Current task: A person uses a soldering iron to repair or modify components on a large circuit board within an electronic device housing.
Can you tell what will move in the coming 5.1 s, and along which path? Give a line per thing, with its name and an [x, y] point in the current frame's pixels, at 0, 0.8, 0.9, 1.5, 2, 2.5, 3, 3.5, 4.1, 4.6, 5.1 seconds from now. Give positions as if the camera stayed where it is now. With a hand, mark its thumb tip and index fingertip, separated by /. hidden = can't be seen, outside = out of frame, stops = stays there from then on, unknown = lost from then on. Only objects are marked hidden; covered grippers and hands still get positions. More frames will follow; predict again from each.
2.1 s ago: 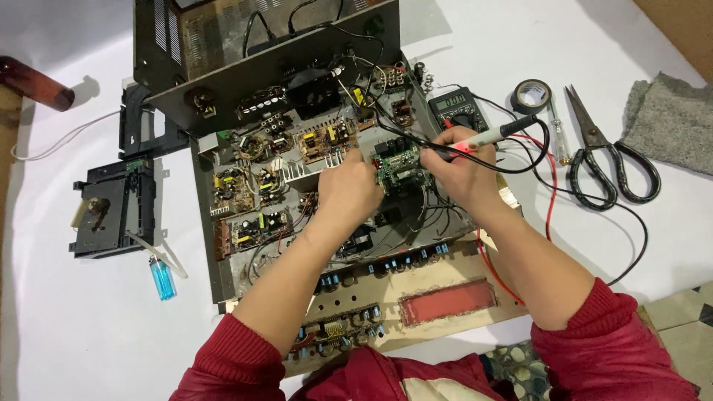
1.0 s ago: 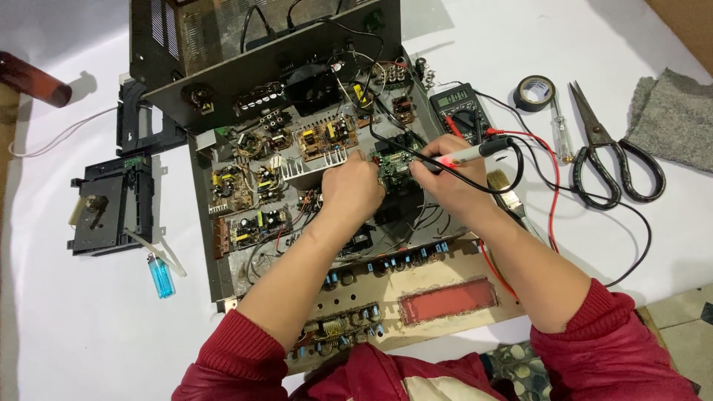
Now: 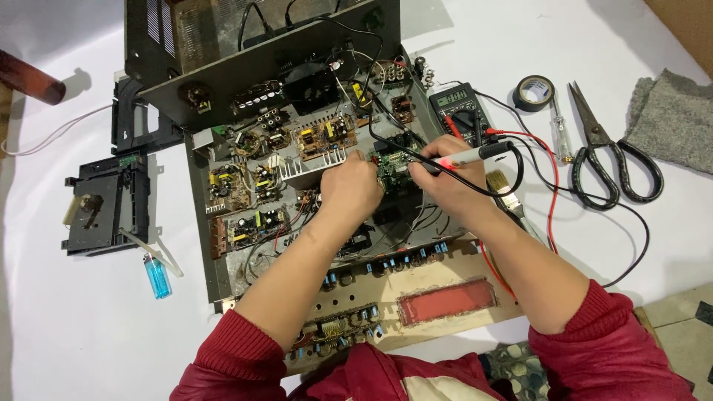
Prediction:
soldering iron with red light: [449, 162] [477, 143] [473, 145] [466, 149] [466, 150] [467, 151] [466, 151] [471, 152] [467, 155] stops
left hand: [370, 186]/[367, 180] [388, 154]/[383, 161] [392, 156]/[387, 162] [395, 166]/[392, 162] [395, 165]/[393, 161] [395, 167]/[391, 164] [396, 168]/[389, 167] [400, 171]/[394, 169] stops
right hand: [417, 163]/[419, 164] [444, 144]/[447, 144] [443, 146]/[445, 145] [437, 150]/[440, 147] [435, 151]/[439, 149] [436, 150]/[440, 148] [436, 152]/[438, 151] stops

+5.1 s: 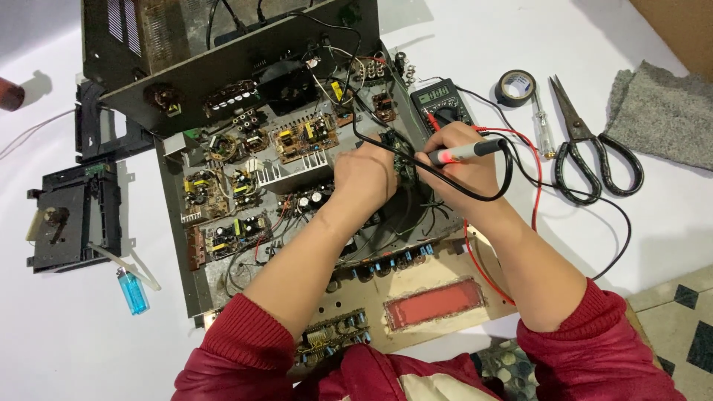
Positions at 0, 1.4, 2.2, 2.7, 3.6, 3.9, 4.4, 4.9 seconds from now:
soldering iron with red light: [447, 156] [444, 171] [435, 175] [432, 177] [464, 138] [457, 158] [501, 160] [510, 157]
left hand: [387, 170]/[377, 175] [372, 184]/[367, 182] [378, 180]/[366, 182] [374, 180]/[365, 183] [344, 181]/[347, 195] [305, 238]/[314, 238] [203, 338]/[204, 344] [153, 340]/[166, 341]
right hand: [420, 152]/[425, 154] [413, 172]/[415, 175] [407, 170]/[411, 177] [401, 171]/[410, 179] [426, 152]/[435, 149] [421, 169]/[430, 166] [454, 164]/[471, 168] [469, 160]/[477, 165]

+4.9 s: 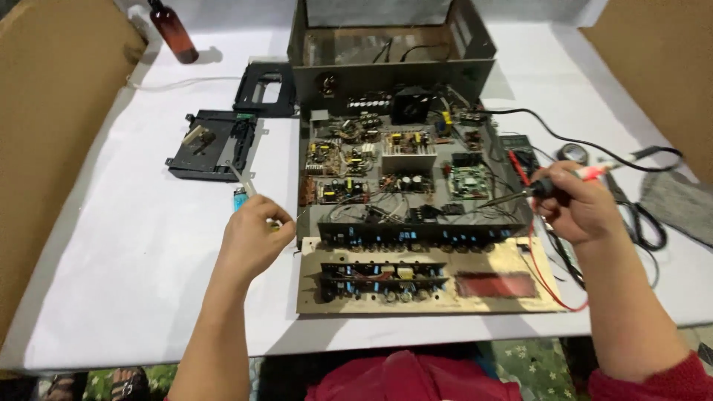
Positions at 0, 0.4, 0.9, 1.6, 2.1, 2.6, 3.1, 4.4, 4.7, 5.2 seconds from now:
soldering iron with red light: [584, 175] [500, 154] [489, 164] [498, 177] [492, 182] [484, 184] [487, 184] [482, 181] stops
left hand: [288, 225]/[292, 232] [312, 202]/[311, 207] [373, 194]/[368, 205] [398, 201]/[403, 206] [415, 201]/[412, 206] [418, 205]/[412, 209] [418, 202]/[413, 207] [416, 193]/[408, 196] stops
right hand: [551, 174]/[556, 178] [463, 174]/[470, 162] [451, 181]/[458, 175] [461, 182]/[467, 176] [460, 178]/[464, 175] [458, 179]/[460, 177] stops

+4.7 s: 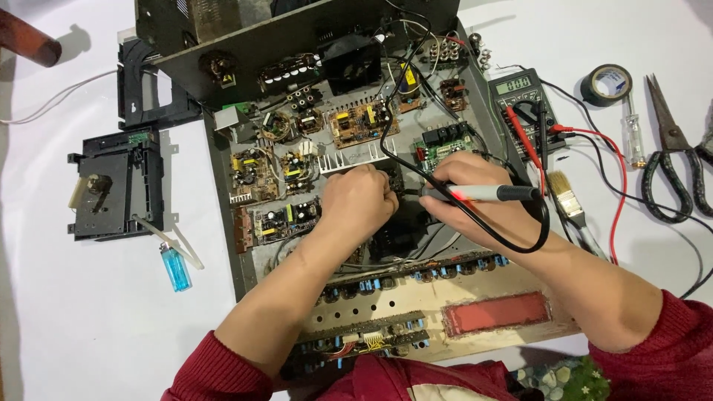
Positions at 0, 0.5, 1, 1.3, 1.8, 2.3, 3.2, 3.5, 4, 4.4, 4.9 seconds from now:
soldering iron with red light: [461, 193] [462, 193] [463, 194] [463, 195] [473, 191] [439, 203] [434, 206] [434, 206] [432, 206] [432, 203] [578, 96]
left hand: [387, 201]/[376, 204] [389, 201]/[377, 204] [389, 201]/[377, 204] [389, 200]/[378, 203] [370, 201]/[361, 207] stops
right hand: [429, 188]/[430, 184] [430, 189]/[429, 186] [429, 191]/[430, 186] [429, 192]/[430, 188] [432, 193]/[437, 187] [408, 205]/[409, 198] [403, 204]/[405, 197] [404, 204]/[404, 196] [403, 205]/[405, 196] [402, 202]/[405, 196] [506, 109]/[528, 99]

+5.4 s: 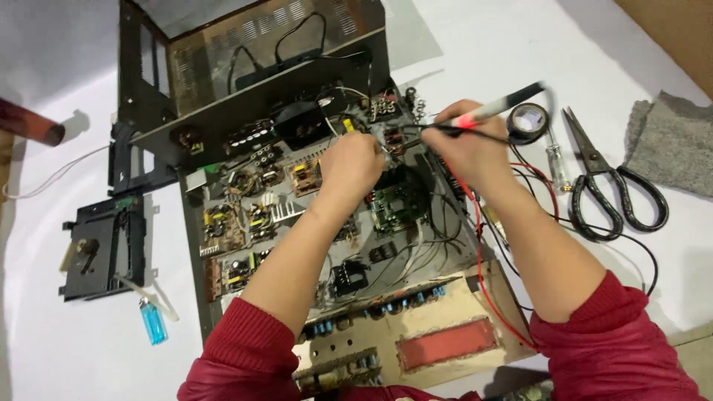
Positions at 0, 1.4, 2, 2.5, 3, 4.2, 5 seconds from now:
soldering iron with red light: [465, 121] [437, 140] [437, 140] [438, 141] [439, 142] [438, 143] [449, 140]
left hand: [377, 159]/[372, 164] [387, 156]/[378, 165] [387, 157]/[381, 161] [387, 156]/[382, 162] [388, 156]/[380, 167] [386, 155]/[380, 169] [392, 147]/[385, 153]
right hand: [428, 134]/[434, 122] [415, 145]/[419, 140] [413, 146]/[418, 139] [417, 146]/[419, 141] [417, 147]/[420, 140] [415, 145]/[420, 141] [421, 141]/[428, 136]

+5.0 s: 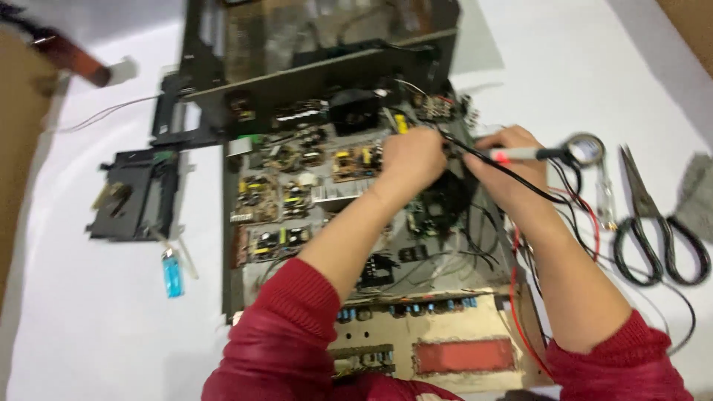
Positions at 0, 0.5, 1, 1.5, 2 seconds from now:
soldering iron with red light: [501, 155] [544, 145] [542, 167] [481, 217] [544, 270]
yellow spool of solder wire: hidden hidden [178, 321] [204, 284] [170, 350]
left hand: [439, 151]/[429, 156] [309, 184]/[304, 197] [187, 298]/[193, 299] [225, 275]/[230, 272] [179, 326]/[181, 326]
right hand: [472, 151]/[479, 147] [491, 152]/[504, 148] [496, 170]/[512, 174] [429, 231]/[438, 216] [490, 262]/[497, 258]

